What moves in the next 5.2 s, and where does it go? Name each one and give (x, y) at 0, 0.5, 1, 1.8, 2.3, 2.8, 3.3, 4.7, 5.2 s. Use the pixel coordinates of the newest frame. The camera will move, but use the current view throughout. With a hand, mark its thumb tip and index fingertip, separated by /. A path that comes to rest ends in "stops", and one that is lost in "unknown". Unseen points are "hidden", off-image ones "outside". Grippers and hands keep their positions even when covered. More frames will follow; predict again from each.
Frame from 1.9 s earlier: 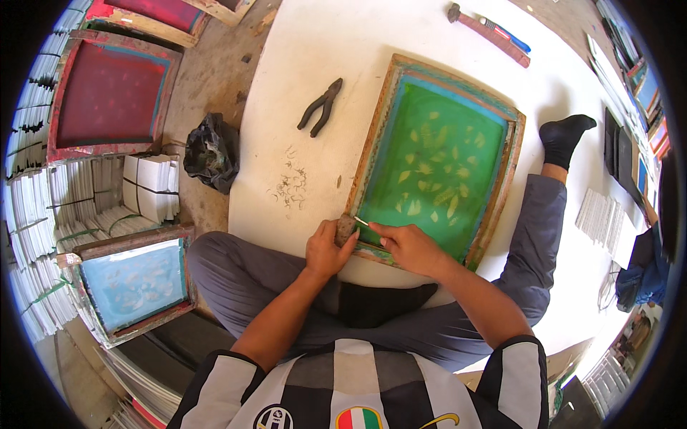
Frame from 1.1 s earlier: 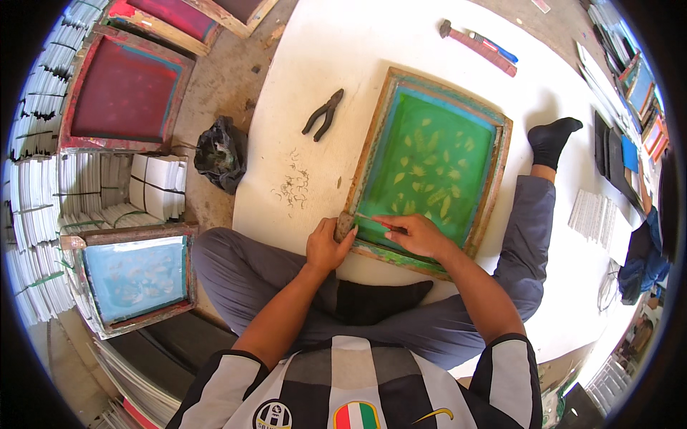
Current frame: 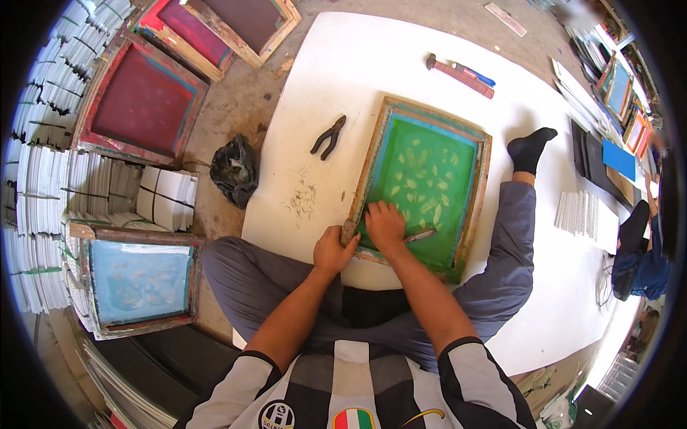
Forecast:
black pliers: (331, 135) (331, 135) (331, 135) (331, 135) (331, 135) (331, 135) (331, 134) (383, 235) (374, 225)
left hand: (358, 237)/(343, 233) (356, 236)/(341, 232) (358, 235)/(342, 231) (362, 235)/(345, 231) (345, 226)/(335, 215) (327, 207)/(322, 198) (337, 207)/(332, 199) (357, 244)/(339, 223) (349, 237)/(335, 213)
right hand: (368, 213)/(372, 211) (367, 215)/(369, 213) (370, 213)/(373, 210) (378, 213)/(380, 209) (349, 206)/(352, 204) (323, 191)/(333, 182) (325, 146)/(347, 139) (382, 238)/(386, 236) (380, 235)/(384, 228)

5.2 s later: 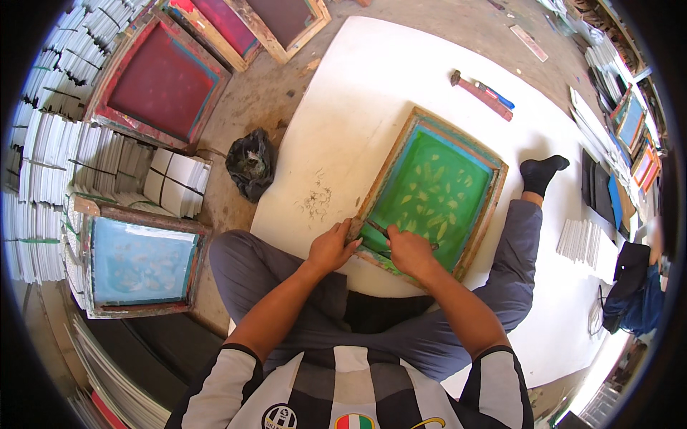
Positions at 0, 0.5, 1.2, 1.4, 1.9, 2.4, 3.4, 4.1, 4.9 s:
black pliers: (386, 234) (385, 231) (383, 228) (382, 228) (381, 224) (384, 221) (370, 208) (377, 218) (377, 223)
right hand: (390, 243)/(395, 237) (395, 245)/(394, 234) (393, 239)/(386, 226) (395, 236)/(386, 224) (383, 233)/(388, 227) (385, 228)/(396, 226) (372, 221)/(386, 223) (382, 229)/(396, 227) (376, 231)/(386, 238)

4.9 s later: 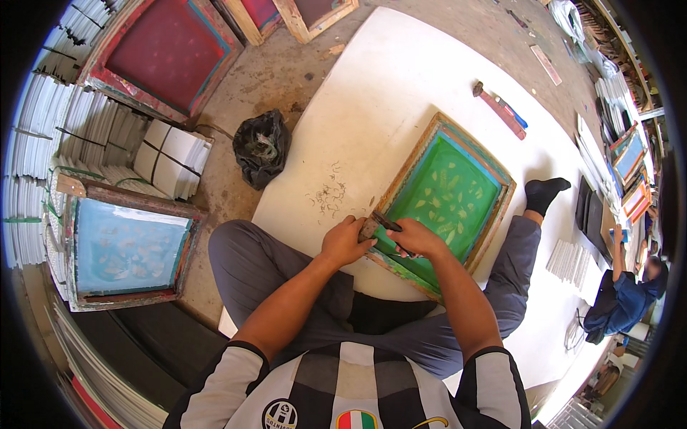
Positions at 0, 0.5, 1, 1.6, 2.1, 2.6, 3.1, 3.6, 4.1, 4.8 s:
black pliers: (391, 225) (390, 226) (388, 227) (367, 216) (390, 226) (385, 225) (398, 222) (390, 220) (379, 210) (353, 207)
small brown block: (367, 230) (367, 230) (366, 229) (361, 229) (356, 229) (365, 230) (377, 228) (379, 232) (375, 231) (337, 214)
left hand: (373, 243)/(365, 221) (372, 243)/(365, 222) (372, 243)/(364, 221) (340, 209)/(345, 204) (364, 227)/(359, 221) (369, 236)/(365, 224) (376, 240)/(375, 222) (377, 246)/(375, 225) (372, 242)/(371, 224) (347, 215)/(340, 202)
right hand: (386, 233)/(395, 240) (387, 236)/(394, 243) (387, 235)/(397, 236) (362, 226)/(376, 231) (390, 237)/(403, 239) (400, 237)/(401, 237) (395, 225)/(397, 220) (404, 234)/(414, 233) (391, 224)/(397, 222) (368, 215)/(370, 211)

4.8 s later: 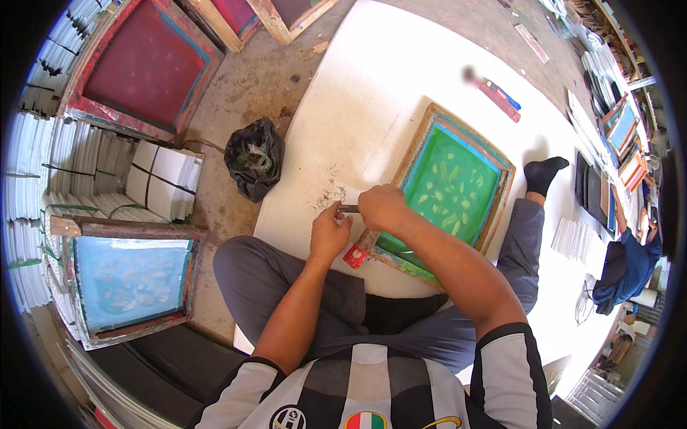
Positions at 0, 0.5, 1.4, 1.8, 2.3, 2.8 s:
black pliers: (355, 209) (409, 229) (423, 219) (430, 213) stops
red-handled screwdriver: (408, 252) (408, 252) (408, 252) (424, 246) (411, 235) (408, 239)
small brown block: (339, 217) (369, 231) stops
left hand: (350, 217)/(341, 204) (375, 241)/(363, 221) stops
right hand: (371, 216)/(373, 210) (407, 237)/(410, 240) (426, 229)/(431, 217) (423, 254)/(425, 245) (407, 247)/(409, 240) (403, 251)/(402, 242)

